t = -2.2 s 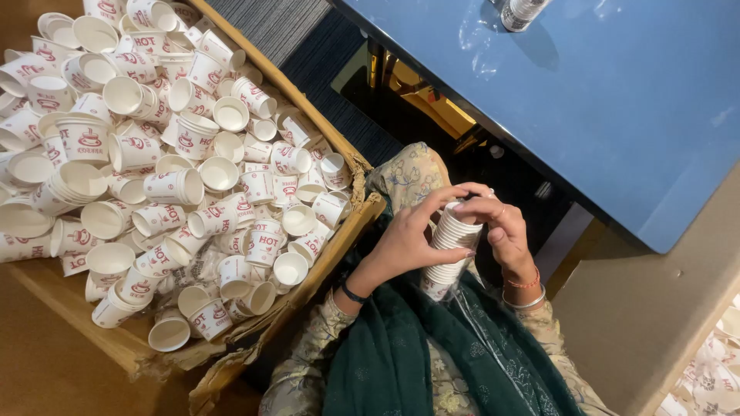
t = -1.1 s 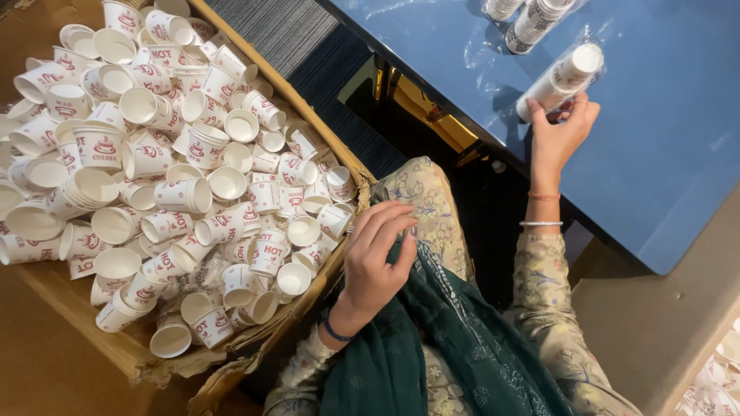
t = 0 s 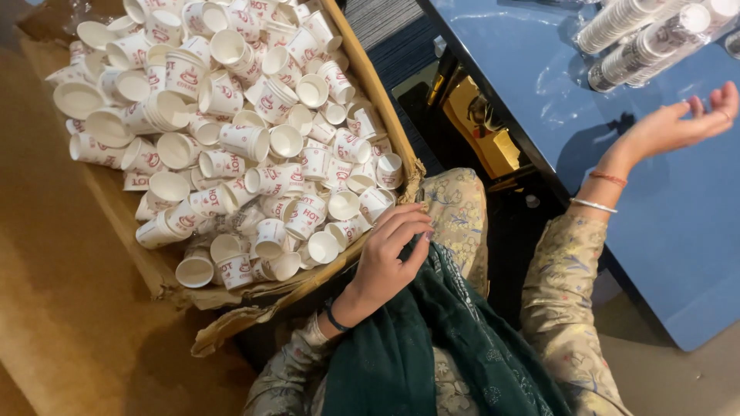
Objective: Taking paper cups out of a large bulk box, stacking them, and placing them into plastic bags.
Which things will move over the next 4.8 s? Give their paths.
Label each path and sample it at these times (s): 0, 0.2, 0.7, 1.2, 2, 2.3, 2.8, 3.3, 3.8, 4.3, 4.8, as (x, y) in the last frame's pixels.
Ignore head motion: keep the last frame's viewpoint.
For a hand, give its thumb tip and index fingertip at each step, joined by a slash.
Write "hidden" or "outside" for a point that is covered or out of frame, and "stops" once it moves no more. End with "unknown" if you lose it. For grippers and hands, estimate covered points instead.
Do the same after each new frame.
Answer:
stack of nested paper cups: hidden hidden hidden (348, 150) (329, 197) (314, 209) (339, 203) (332, 206) (343, 204) stops
left hand: (424, 236)/(424, 229) (415, 232)/(414, 227) (359, 277)/(356, 266) (338, 200)/(309, 143) (342, 210)/(321, 164) (335, 213)/(299, 188) (353, 208)/(326, 178) (355, 208)/(317, 180) (356, 213)/(328, 183) (365, 218)/(327, 179) (362, 211)/(336, 180)
right hand: (676, 109)/(716, 80) (610, 86)/(649, 65) (346, 128)/(344, 123) (362, 132)/(359, 126) (335, 174)/(336, 166) (340, 188)/(335, 170) (363, 168)/(363, 159) (372, 203)/(381, 174) (374, 196)/(356, 155) (367, 226)/(327, 186) (387, 166)/(380, 163)

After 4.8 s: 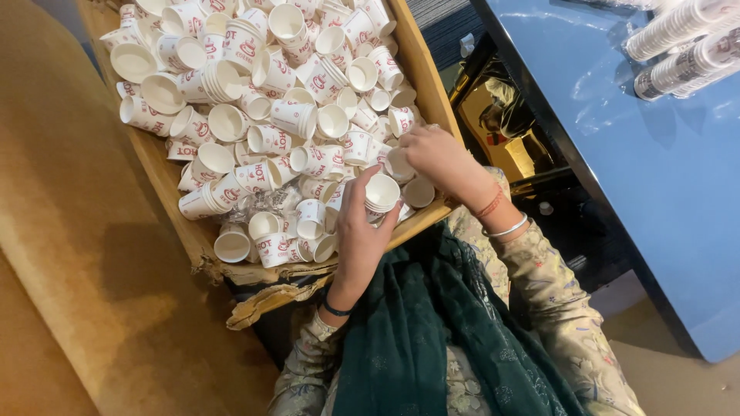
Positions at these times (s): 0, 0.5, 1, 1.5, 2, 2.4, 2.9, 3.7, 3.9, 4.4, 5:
stack of nested paper cups: (380, 194) (383, 197) (382, 196) (389, 198) (374, 194) (356, 196) (375, 195) (354, 194) (360, 194) (380, 197) (385, 195)
white paper cup: hidden hidden hidden (415, 170) (375, 183) hidden hidden hidden hidden hidden hidden
left hand: (397, 201)/(377, 168) (398, 203)/(371, 162) (399, 204)/(374, 171) (404, 208)/(382, 172) (399, 205)/(360, 161) (380, 199)/(347, 169) (392, 204)/(364, 161) (377, 199)/(343, 168) (380, 200)/(350, 167) (395, 202)/(371, 156) (399, 206)/(378, 171)
right hand: (420, 163)/(414, 159) (413, 195)/(410, 182) (417, 163)/(412, 162) (421, 185)/(407, 156) (402, 197)/(397, 170) (396, 224)/(385, 208) (413, 196)/(411, 181) (375, 170)/(375, 168) (391, 159)/(386, 154) (426, 175)/(436, 167) (428, 197)/(416, 150)

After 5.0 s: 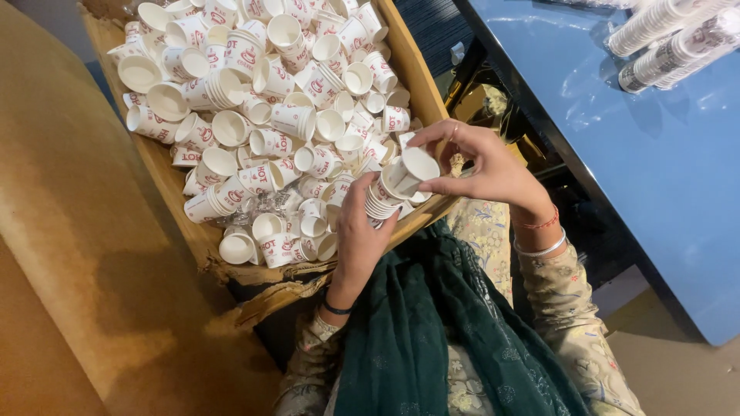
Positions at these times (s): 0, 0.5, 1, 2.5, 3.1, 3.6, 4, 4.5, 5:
stack of nested paper cups: (383, 198) (378, 197) (360, 192) (375, 198) (299, 200) (339, 197) (383, 197) (385, 195) (389, 198)
white paper cup: hidden hidden hidden hidden hidden (378, 148) (400, 172) hidden hidden
white paper cup: hidden hidden hidden hidden hidden hidden hidden (428, 157) (395, 194)
left hand: (396, 208)/(375, 174) (396, 205)/(360, 155) (384, 200)/(347, 162) (395, 208)/(370, 168) (332, 202)/(269, 184) (346, 201)/(305, 182) (385, 210)/(368, 155) (397, 208)/(370, 167) (393, 221)/(376, 169)
right hand: (423, 196)/(410, 151) (409, 184)/(413, 177) (389, 182)/(392, 169) (393, 185)/(405, 163) (355, 192)/(363, 174) (396, 158)/(391, 152) (419, 189)/(421, 177) (445, 169)/(456, 166) (399, 222)/(399, 204)

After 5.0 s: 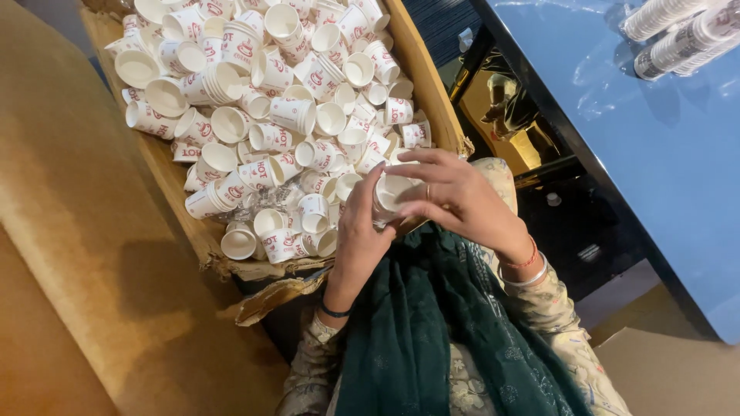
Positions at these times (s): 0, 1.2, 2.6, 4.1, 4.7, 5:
stack of nested paper cups: (393, 194) (392, 196) (411, 198) (386, 189) (371, 183) (374, 184)
left hand: (397, 216)/(379, 165) (389, 213)/(382, 172) (406, 217)/(408, 169) (389, 205)/(371, 156) (390, 200)/(351, 153) (388, 200)/(350, 153)
right hand: (403, 219)/(402, 201) (443, 128)/(441, 118) (445, 173)/(447, 168) (436, 172)/(437, 159) (405, 154)/(401, 141) (398, 176)/(403, 169)

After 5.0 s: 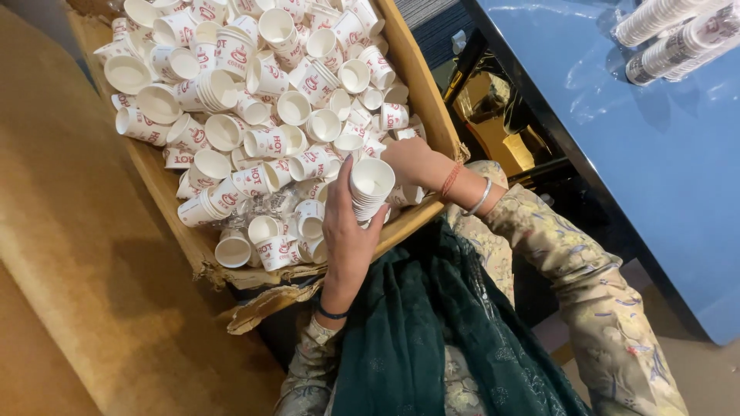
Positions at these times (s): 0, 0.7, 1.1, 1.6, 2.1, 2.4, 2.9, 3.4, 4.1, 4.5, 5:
stack of nested paper cups: (370, 188) (399, 191) (396, 193) (371, 187) (383, 187) (380, 191) (368, 185) (373, 186) (387, 182) (376, 178) (376, 182)
left hand: (385, 204)/(344, 158) (399, 215)/(375, 161) (403, 215)/(383, 163) (397, 206)/(339, 165) (400, 212)/(355, 180) (396, 215)/(360, 170) (390, 204)/(343, 165) (393, 205)/(347, 167) (377, 210)/(367, 162) (372, 202)/(351, 160) (374, 203)/(350, 163)
right hand: (395, 177)/(399, 170) (420, 203)/(435, 191) (438, 174)/(449, 168) (401, 121)/(399, 97) (377, 125)/(388, 117) (403, 169)/(419, 163) (394, 180)/(397, 165) (401, 202)/(394, 168) (414, 176)/(413, 148) (399, 161)/(395, 151) (414, 160)/(409, 152)

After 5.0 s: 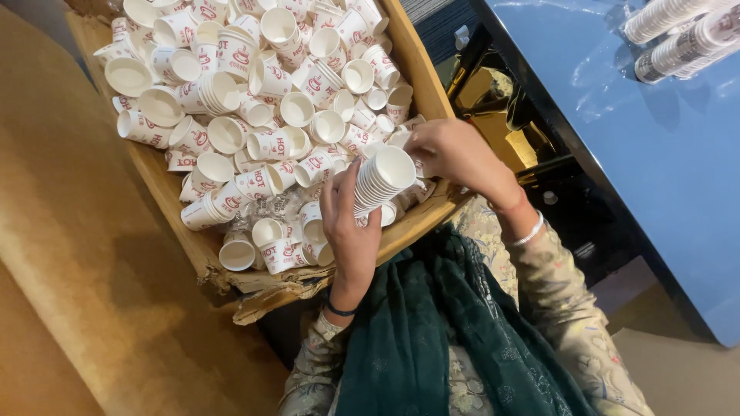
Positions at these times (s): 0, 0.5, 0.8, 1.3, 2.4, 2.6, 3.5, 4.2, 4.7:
stack of nested paper cups: (379, 180) (382, 185) (363, 179) (378, 181) (434, 209) (441, 197) (458, 180) (557, 243) (589, 282)
clear plastic bag: (268, 209) (268, 209) (268, 209) (268, 209) (268, 209) (268, 209) (254, 136) (536, 130) (575, 171)
left hand: (376, 202)/(353, 162) (380, 206)/(363, 163) (376, 197)/(340, 163) (380, 200)/(349, 167) (402, 203)/(409, 175) (406, 209)/(400, 175) (236, 158)/(234, 156) (523, 174)/(518, 172) (548, 215)/(553, 208)
right hand: (417, 159)/(412, 151) (428, 176)/(425, 170) (400, 147)/(395, 130) (393, 157)/(398, 151) (464, 195)/(417, 163) (480, 178)/(429, 164) (507, 175)/(463, 148) (595, 255)/(578, 230) (636, 303)/(614, 269)

